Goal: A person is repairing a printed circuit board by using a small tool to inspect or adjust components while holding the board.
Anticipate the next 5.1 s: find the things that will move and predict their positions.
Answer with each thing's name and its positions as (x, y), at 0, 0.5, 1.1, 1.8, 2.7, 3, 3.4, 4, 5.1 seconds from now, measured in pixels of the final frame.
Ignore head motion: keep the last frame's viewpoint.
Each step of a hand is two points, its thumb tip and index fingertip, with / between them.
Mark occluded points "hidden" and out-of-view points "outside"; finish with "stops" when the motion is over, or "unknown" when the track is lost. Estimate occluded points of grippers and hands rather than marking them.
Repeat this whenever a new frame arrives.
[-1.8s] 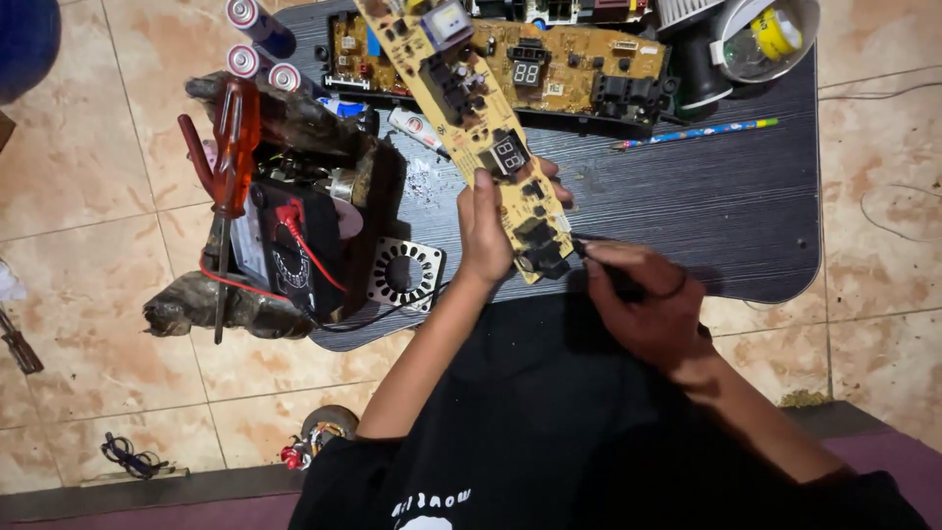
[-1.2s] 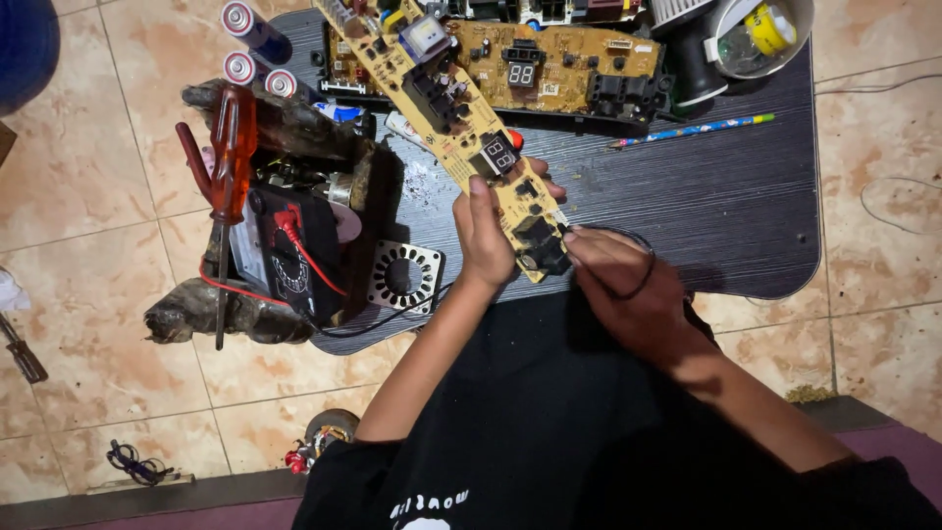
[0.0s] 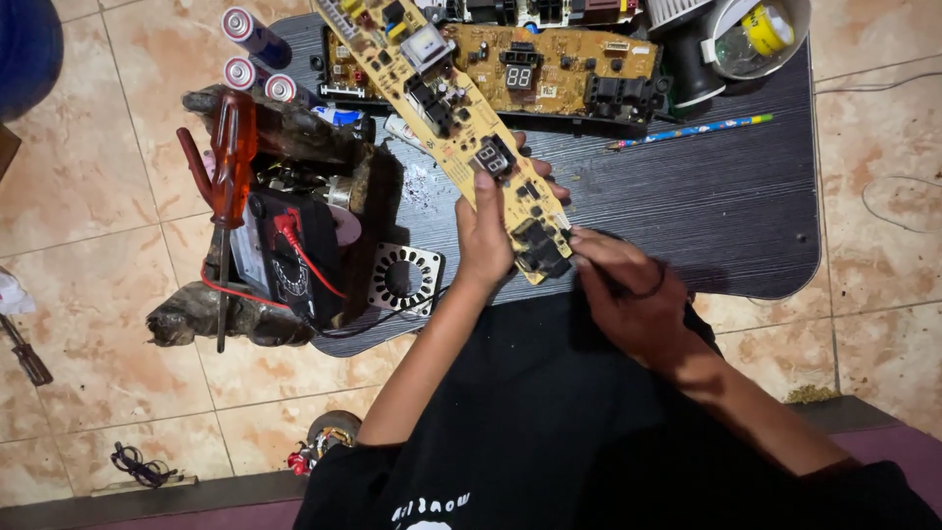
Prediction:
black multimeter probe: (608, 272) (607, 267) (608, 265) (602, 265) (604, 268) (606, 262) (607, 256) (615, 248) (610, 256)
left hand: (480, 179)/(525, 143) (481, 176)/(523, 141) (479, 179)/(521, 146) (477, 179)/(522, 147) (480, 179)/(532, 156) (484, 180)/(525, 151) (487, 180)/(524, 148) (490, 176)/(556, 174) (502, 179)/(552, 176)
right hand: (576, 259)/(571, 248) (578, 247)/(574, 242) (577, 244)/(572, 243) (572, 247)/(566, 244) (572, 253)/(568, 248) (577, 245)/(572, 243) stops

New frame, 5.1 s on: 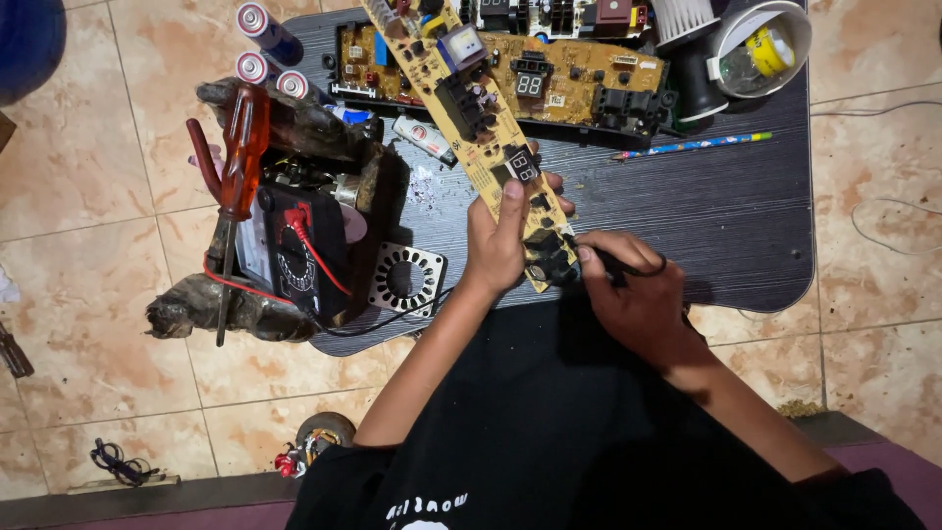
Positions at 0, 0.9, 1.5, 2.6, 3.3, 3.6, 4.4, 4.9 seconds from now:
long yellow circuit board: (474, 119) (472, 118) (529, 109) (515, 108) stops
black multimeter probe: (614, 262) (612, 266) (623, 235) (658, 300) (614, 354) (617, 344) (614, 219) (604, 197)
left hand: (512, 182)/(560, 182) (496, 187)/(551, 180) (478, 185)/(558, 179) (477, 158)/(549, 163) (467, 159)/(546, 153) (466, 158)/(549, 161) (469, 143)/(519, 148) (470, 152)/(494, 161)
right hand: (585, 245)/(577, 244) (578, 248)/(576, 246) (627, 228)/(604, 229) (686, 286)/(601, 286) (612, 315)/(564, 352) (662, 302)/(581, 326) (614, 212)/(596, 213) (559, 215)/(554, 211)

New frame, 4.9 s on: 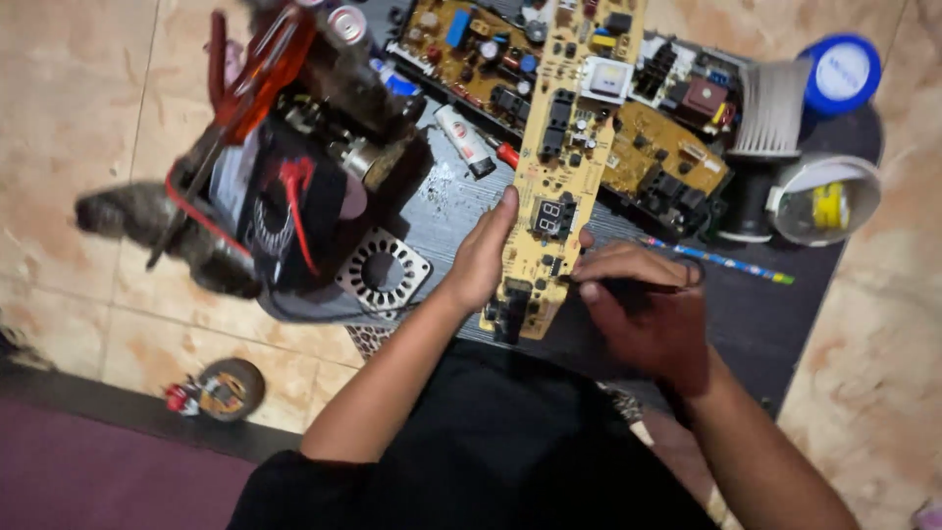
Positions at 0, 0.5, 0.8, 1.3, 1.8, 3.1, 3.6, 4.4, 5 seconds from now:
long yellow circuit board: (571, 144) (582, 139) (572, 133) (573, 136) (570, 147) (552, 149) stops
left hand: (509, 180)/(525, 193) (523, 189)/(577, 217) (528, 191)/(573, 216) (529, 193)/(572, 211) (522, 201)/(571, 217) (521, 202)/(573, 222) (521, 203)/(570, 225) (520, 212)/(535, 253) (520, 206)/(539, 250)
right hand: (573, 283)/(569, 277) (584, 297)/(594, 285) (596, 280)/(599, 278) (589, 278)/(594, 278) (588, 268)/(593, 270) (593, 267)/(596, 267) (591, 268)/(595, 268) (581, 273)/(589, 275) (581, 271)/(585, 269)

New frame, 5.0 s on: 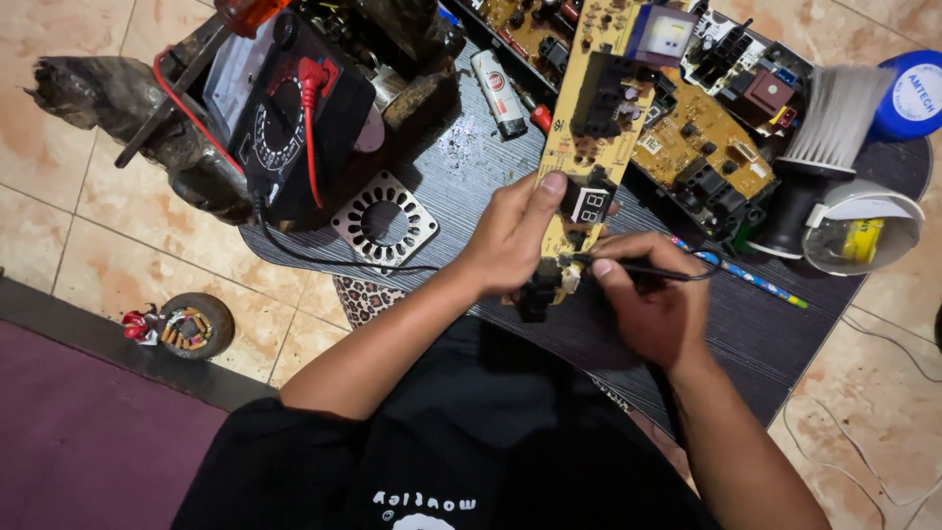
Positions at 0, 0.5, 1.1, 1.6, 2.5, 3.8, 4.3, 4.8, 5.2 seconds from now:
black multimeter probe: (639, 268) (649, 270) (662, 269) (641, 271) (646, 273) (635, 291) (645, 296) stops
left hand: (551, 173)/(559, 226) (554, 179)/(561, 228) (558, 162)/(597, 212) (563, 179)/(572, 229) (558, 187)/(569, 230) (553, 189)/(562, 229) (562, 169)/(581, 223) (554, 187)/(565, 228) (563, 189)/(566, 228)
right hand: (597, 257)/(601, 256) (606, 261)/(610, 263) (621, 254)/(622, 256) (595, 262)/(598, 260) (603, 261)/(608, 265) (586, 276)/(589, 281) (602, 275)/(602, 276) (599, 278)/(601, 283) (607, 279)/(609, 284)

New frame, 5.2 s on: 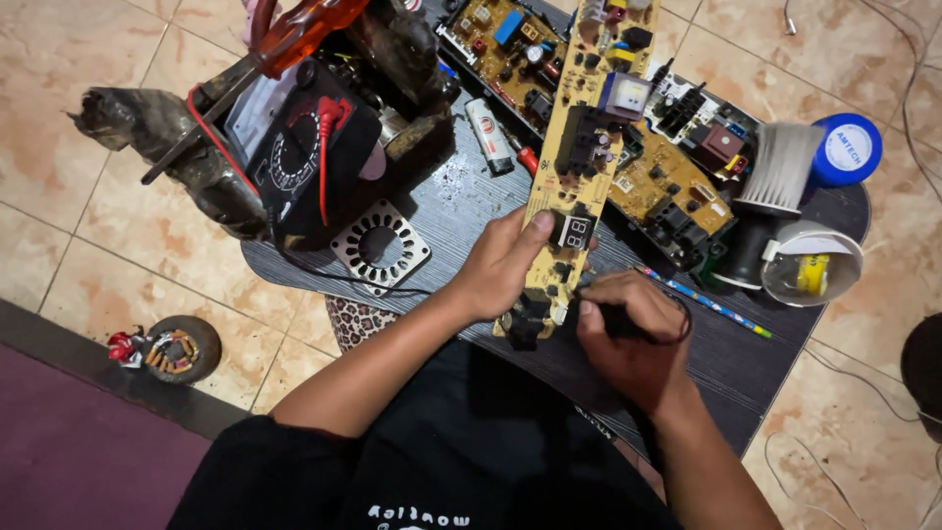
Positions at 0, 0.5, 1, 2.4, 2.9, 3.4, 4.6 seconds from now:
long yellow circuit board: (583, 160) (582, 158) (575, 148) (575, 147) (575, 151) (575, 154) (567, 142)
black multimeter probe: (620, 315) (623, 316) (640, 300) (625, 313) (612, 304) (593, 320) (573, 314)
left hand: (544, 216)/(548, 252) (547, 202)/(569, 240) (534, 193)/(569, 227) (537, 187)/(579, 214) (538, 195)/(583, 216) (523, 200)/(563, 219) (534, 194)/(578, 212)
right hand: (583, 296)/(585, 301) (587, 303)/(588, 310) (606, 288)/(603, 280) (591, 289)/(592, 286) (571, 284)/(576, 277) (563, 290)/(566, 278) (552, 296)/(554, 273)

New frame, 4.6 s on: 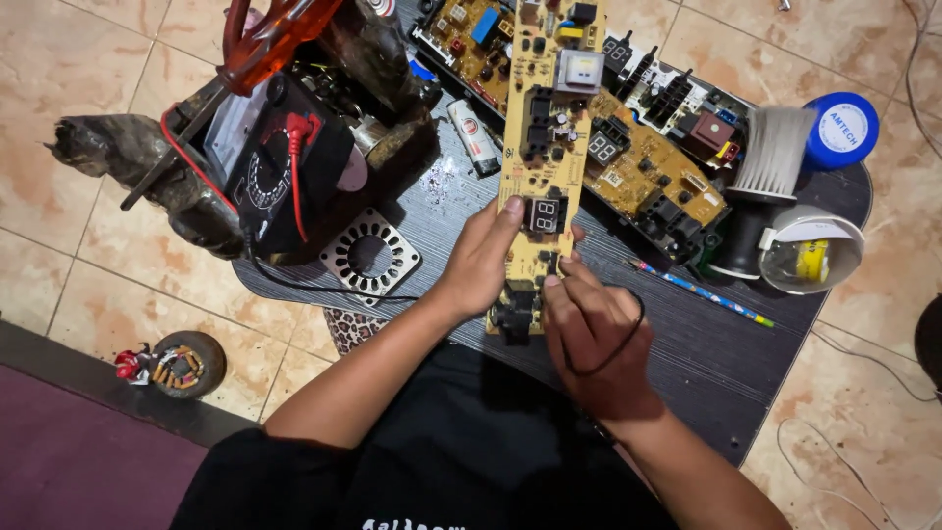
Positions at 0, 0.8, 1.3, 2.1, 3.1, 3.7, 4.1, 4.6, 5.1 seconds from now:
long yellow circuit board: (551, 143) (533, 141) (556, 157) (545, 94) (479, 381) (480, 328) (480, 346) (467, 353) (464, 352)
black multimeter probe: (565, 318) (592, 320) (658, 317) (659, 296) (672, 269) (687, 275) (653, 278) (635, 279) (628, 277)
left hand: (518, 198)/(566, 214) (504, 194)/(545, 205) (518, 204)/(553, 235) (605, 280)/(607, 172) (556, 232)/(584, 251) (533, 194)/(596, 193) (547, 222)/(593, 210) (534, 212)/(583, 205) (510, 207)/(566, 228)
right hand: (543, 301)/(544, 278) (572, 284)/(567, 269) (637, 297)/(616, 285) (548, 345)/(650, 261) (614, 335)/(632, 247) (667, 266)/(644, 238) (609, 261)/(614, 253) (594, 264)/(599, 260) (588, 263)/(592, 259)

